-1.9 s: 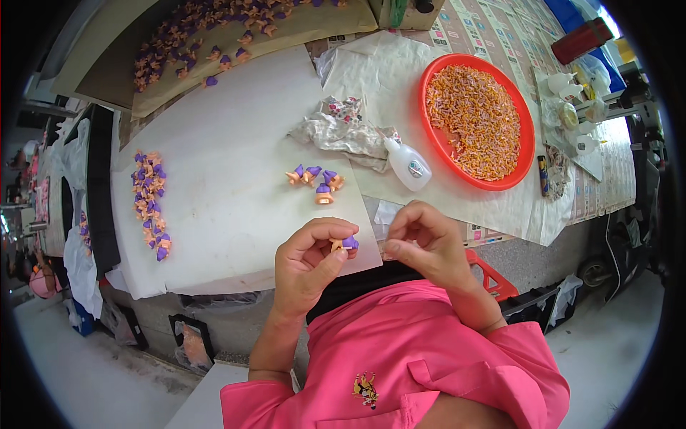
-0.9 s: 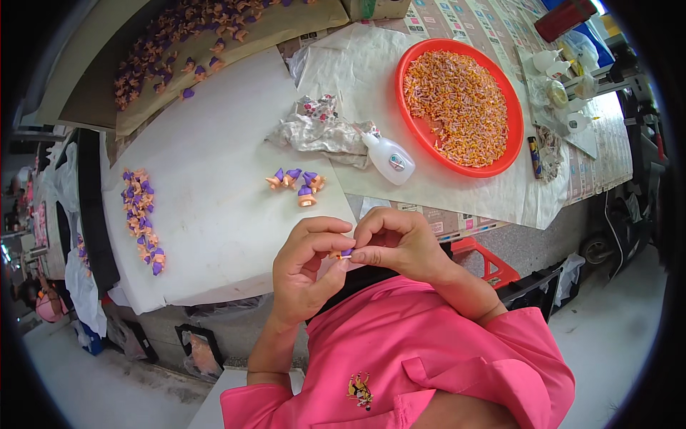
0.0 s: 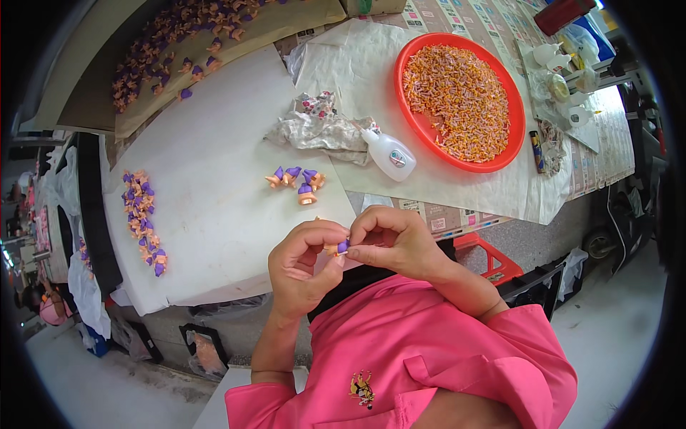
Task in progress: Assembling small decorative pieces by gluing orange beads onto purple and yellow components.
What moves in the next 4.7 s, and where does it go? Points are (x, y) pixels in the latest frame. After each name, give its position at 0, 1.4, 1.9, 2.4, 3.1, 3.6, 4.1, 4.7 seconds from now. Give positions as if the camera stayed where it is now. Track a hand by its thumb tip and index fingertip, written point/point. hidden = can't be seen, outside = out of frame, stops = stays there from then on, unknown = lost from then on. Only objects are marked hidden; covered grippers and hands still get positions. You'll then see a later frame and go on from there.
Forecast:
purple and peach figurine: (337, 248) (259, 246) (199, 252) (265, 256) (365, 242) (368, 240) (359, 237) (352, 242)
white plastic glue bottle: (391, 157) (374, 157) (364, 169) (384, 169) (409, 169) (409, 169) (409, 169) (406, 186)
tiny orange and pink piece: hidden hidden hidden hidden (360, 233) (361, 235) (383, 210) (377, 211)
left hand: (341, 258)/(341, 236) (262, 258)/(254, 237) (193, 258)/(199, 238) (259, 262)/(262, 243) (362, 247)/(361, 235) (368, 247)/(367, 237) (356, 244)/(354, 230) (351, 247)/(349, 232)
right hand: (355, 254)/(355, 245) (370, 184)/(368, 162) (343, 195)/(344, 154) (379, 191)/(383, 153) (384, 244)/(385, 232) (376, 245)/(379, 235) (395, 219)/(396, 207) (407, 201)/(413, 168)

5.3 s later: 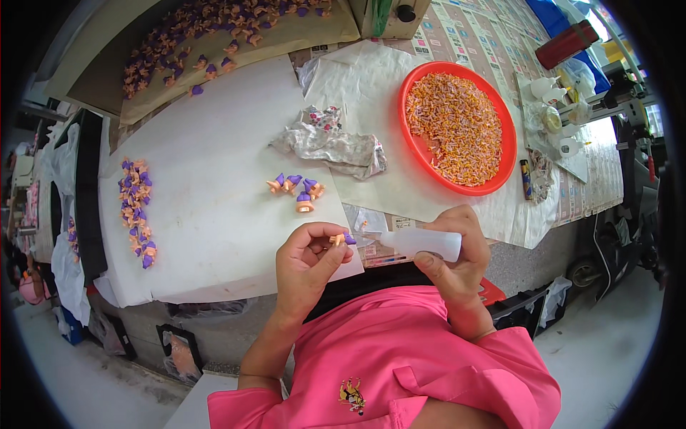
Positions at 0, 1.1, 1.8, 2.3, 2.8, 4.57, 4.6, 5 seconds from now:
purple and peach figurine: (343, 239) (352, 241) (358, 243) (363, 251) (359, 250) (379, 258) stops
white plastic glue bottle: (422, 243) (415, 249) (418, 250) (393, 183) (387, 174) stops
tiny orange and pink piece: (364, 223) (364, 223) (364, 223) (364, 223) (364, 223) (366, 264) stops
left hand: (342, 244)/(339, 231) (353, 248)/(349, 234) (358, 249)/(354, 234) (363, 257)/(359, 243) (358, 256)/(354, 241) (377, 261)/(377, 249) (377, 262)/(378, 249) (376, 267)/(381, 254)
right hand: (409, 258)/(428, 227) (407, 266)/(422, 236) (414, 264)/(429, 234) (408, 191)/(420, 174) (415, 205)/(425, 192) (389, 261)/(397, 251) (389, 261)/(398, 251) (388, 265)/(400, 255)

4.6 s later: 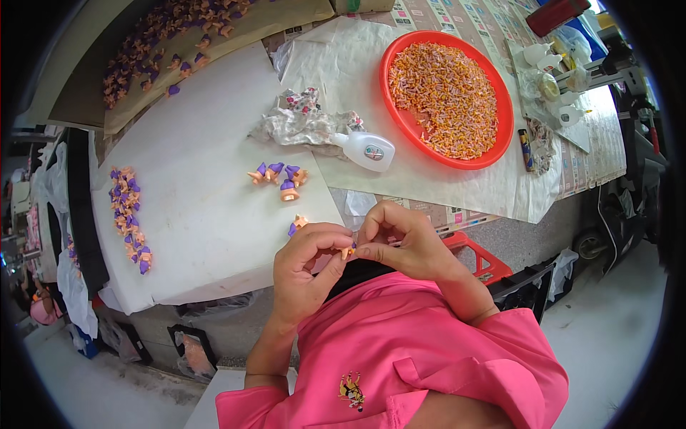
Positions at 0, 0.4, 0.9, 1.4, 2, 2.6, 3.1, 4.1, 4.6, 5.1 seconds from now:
purple and peach figurine: (348, 250) (348, 254) (349, 254) (357, 246) (366, 244) (362, 240) (359, 237) (362, 237) stops
left hand: (346, 254)/(344, 240) (346, 260)/(349, 245) (348, 257)/(348, 245) (359, 258)/(354, 237) (368, 256)/(364, 233) (358, 247)/(362, 231) (357, 245)/(357, 229) (364, 244)/(364, 230) stops
right hand: (361, 252)/(370, 240) (361, 257)/(375, 245) (361, 257)/(376, 242) (369, 253)/(388, 239) (378, 251)/(402, 243) (375, 245)/(397, 236) (374, 244)/(381, 230) (375, 241)/(374, 236) (375, 238)/(375, 235) (380, 234)/(380, 232)

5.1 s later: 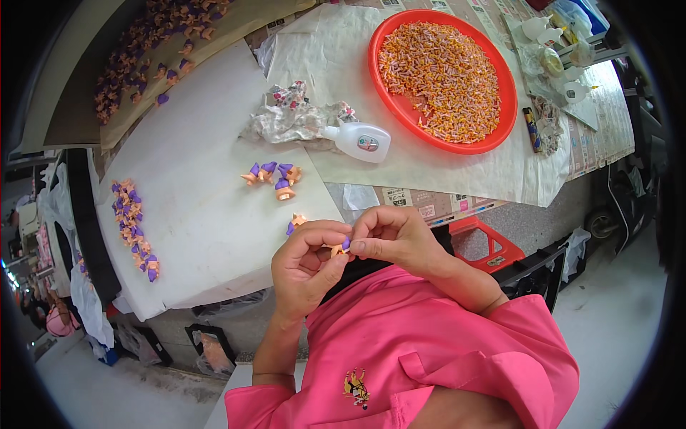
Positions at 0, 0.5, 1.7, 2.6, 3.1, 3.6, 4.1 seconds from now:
purple and peach figurine: (342, 248) (337, 247) (326, 252) (270, 275) (287, 272) (296, 270) (260, 266)
left hand: (344, 255)/(341, 238) (340, 252)/(339, 239) (327, 258)/(324, 243) (262, 277)/(264, 259) (282, 275)/(282, 258) (291, 271)/(289, 256) (267, 278)/(255, 265)
right hand: (356, 245)/(358, 242) (351, 248)/(353, 243) (343, 253)/(342, 251) (287, 287)/(277, 262) (305, 285)/(298, 261) (313, 280)/(304, 261) (295, 278)/(286, 254)

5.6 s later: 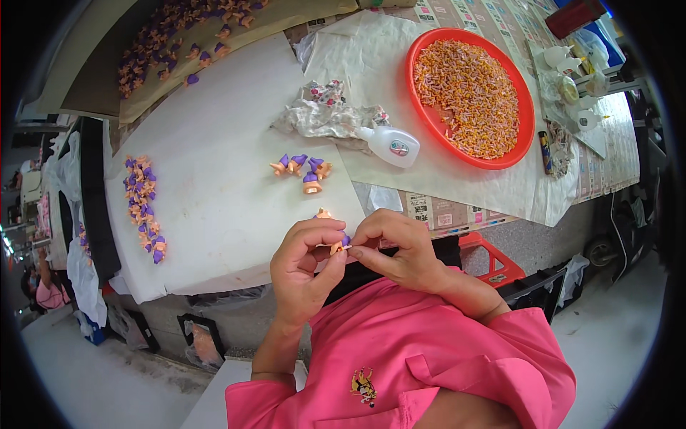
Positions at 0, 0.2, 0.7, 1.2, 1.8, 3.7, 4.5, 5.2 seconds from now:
purple and peach figurine: (341, 243) (348, 240) (350, 243) (318, 249) (315, 242) (375, 220) (378, 218) (353, 229)
white plastic glue bottle: (392, 146) (392, 146) (392, 146) (396, 153) (420, 211) (433, 230) (437, 228) (400, 167)
tiny orange and pink piece: (344, 248) (348, 246) hidden hidden hidden (377, 225) stops
left hand: (341, 252)/(339, 232) (347, 247)/(346, 229) (348, 245)/(357, 232) (309, 253)/(316, 246) (305, 243)/(314, 236) (377, 226)/(370, 211) (379, 224)/(374, 209) (355, 236)/(346, 220)
right hand: (355, 252)/(356, 241) (362, 252)/(363, 241) (401, 210)/(401, 196) (383, 174)/(390, 139) (401, 240)/(415, 203) (447, 241)/(461, 208) (450, 234)/(465, 204) (434, 152)/(439, 147)

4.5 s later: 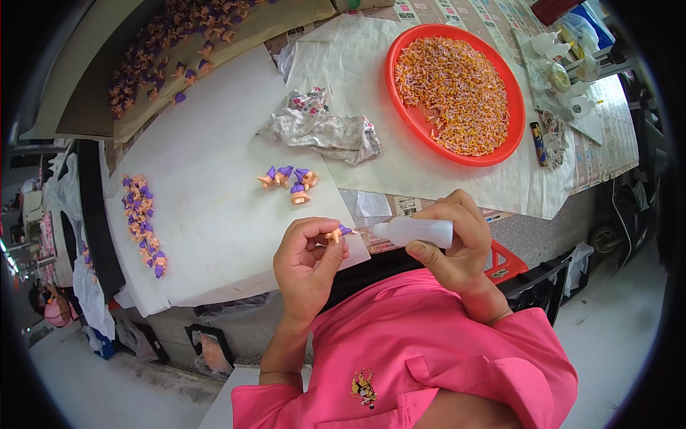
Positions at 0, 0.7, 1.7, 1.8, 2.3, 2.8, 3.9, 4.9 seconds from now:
purple and peach figurine: (339, 233) (314, 245) (327, 257) (324, 258) (329, 261) (343, 258) (352, 262) (361, 262)
white plastic glue bottle: (416, 233) (377, 174) stops
tiny orange and pink piece: hidden hidden (420, 166) (404, 186) (338, 261) (347, 259) (353, 263) (362, 264)
left hand: (340, 239)/(334, 224) (315, 251)/(307, 236) (328, 267)/(321, 249) (325, 265)/(319, 247) (331, 267)/(329, 250) (342, 263)/(340, 248) (352, 265)/(350, 254) (361, 265)/(363, 255)
right hand: (407, 248)/(421, 216) (395, 161)/(399, 156) (436, 165)/(434, 158) (419, 191)/(418, 183) (346, 263)/(349, 252) (357, 262)/(368, 251) (367, 265)/(373, 251) (373, 261)/(375, 243)

